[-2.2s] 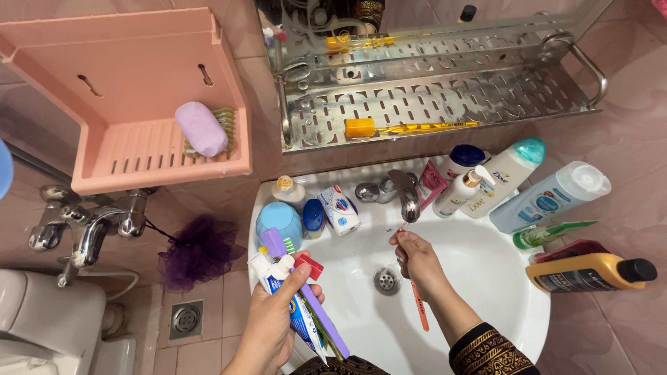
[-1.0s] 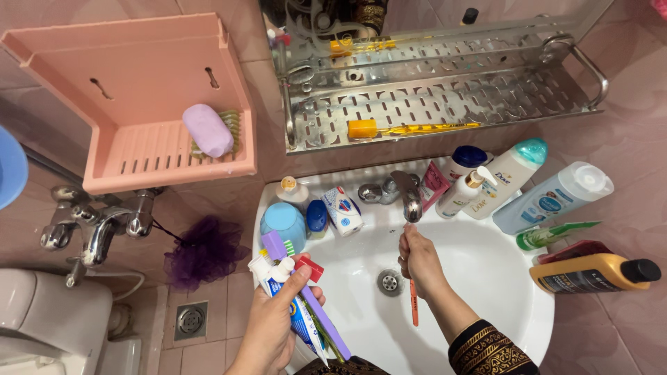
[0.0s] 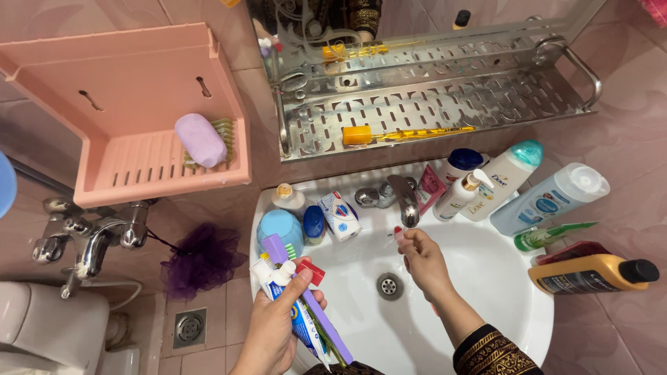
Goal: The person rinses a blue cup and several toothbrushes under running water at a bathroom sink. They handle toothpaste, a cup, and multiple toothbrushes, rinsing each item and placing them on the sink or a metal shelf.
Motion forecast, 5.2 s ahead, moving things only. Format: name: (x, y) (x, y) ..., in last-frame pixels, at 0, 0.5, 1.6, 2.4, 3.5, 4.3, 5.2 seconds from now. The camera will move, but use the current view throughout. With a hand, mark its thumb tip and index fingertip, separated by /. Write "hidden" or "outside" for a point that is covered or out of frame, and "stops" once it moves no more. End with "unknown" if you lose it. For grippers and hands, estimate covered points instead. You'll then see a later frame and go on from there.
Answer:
right hand: (402, 240)/(398, 242) (412, 229)/(408, 254) (409, 230)/(403, 257) (406, 234)/(396, 250) (403, 233)/(395, 253) (400, 237)/(391, 246) (405, 232)/(407, 262)

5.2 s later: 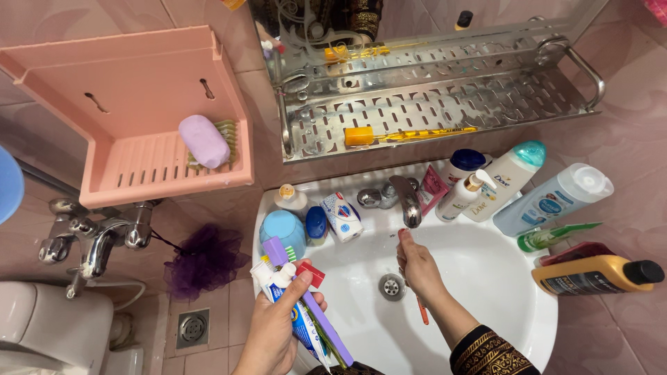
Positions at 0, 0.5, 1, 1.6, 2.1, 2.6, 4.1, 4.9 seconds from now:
right hand: (407, 231)/(408, 262) (409, 239)/(395, 251) (398, 237)/(391, 248) (406, 228)/(408, 255) (406, 236)/(404, 243) (395, 239)/(390, 253) (412, 227)/(404, 251) (403, 232)/(393, 247)

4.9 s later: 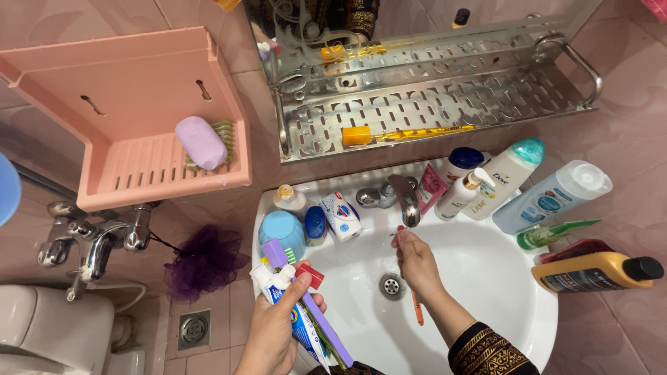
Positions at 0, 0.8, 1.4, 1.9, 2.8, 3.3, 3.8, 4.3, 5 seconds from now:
right hand: (402, 233)/(393, 248) (403, 238)/(396, 250) (416, 236)/(405, 248) (407, 235)/(399, 254) (398, 239)/(386, 245) (415, 229)/(409, 256) (389, 250)/(378, 250) (391, 247)/(378, 252) (395, 248)/(385, 248)

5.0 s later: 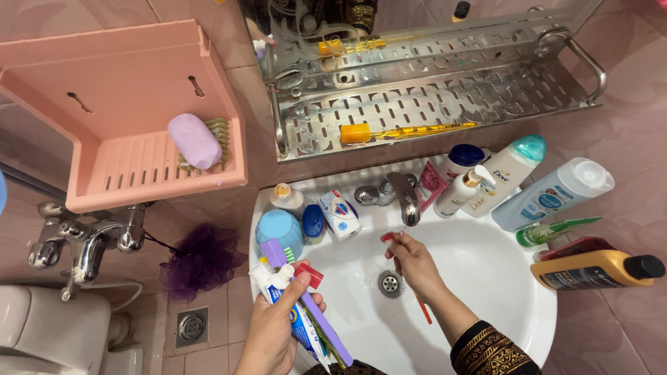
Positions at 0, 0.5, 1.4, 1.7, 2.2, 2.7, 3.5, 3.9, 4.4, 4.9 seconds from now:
right hand: (393, 244)/(383, 244) (400, 230)/(392, 251) (407, 228)/(391, 249) (394, 239)/(383, 235) (402, 226)/(400, 252) (395, 241)/(388, 246) (405, 233)/(398, 250) (405, 229)/(405, 256) (402, 228)/(404, 257) (410, 242)/(406, 255)

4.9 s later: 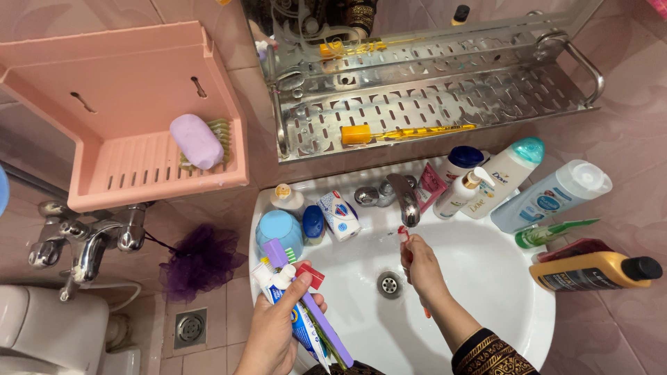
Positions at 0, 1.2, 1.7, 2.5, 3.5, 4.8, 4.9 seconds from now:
red toothbrush: (415, 272) (424, 287) (432, 305) (425, 272) (411, 262) (417, 263) (417, 263)
red toothbrush cap: (310, 274) (330, 273) (370, 283) (414, 246) (404, 229) stops
bunch of toothbrushes and toothpaste tubes: (302, 309) (316, 308) (350, 316) (346, 322) (298, 333) (304, 316) (303, 314)
left hand: (305, 275)/(310, 267) (323, 273)/(325, 263) (361, 282)/(364, 275) (352, 288)/(351, 279) (302, 297)/(305, 287) (311, 281)/(317, 274) (311, 279)/(316, 273)
right hand: (411, 242)/(406, 255) (393, 271)/(395, 271) (385, 297)/(378, 278) (426, 242)/(414, 236) (406, 238)/(401, 225) stops

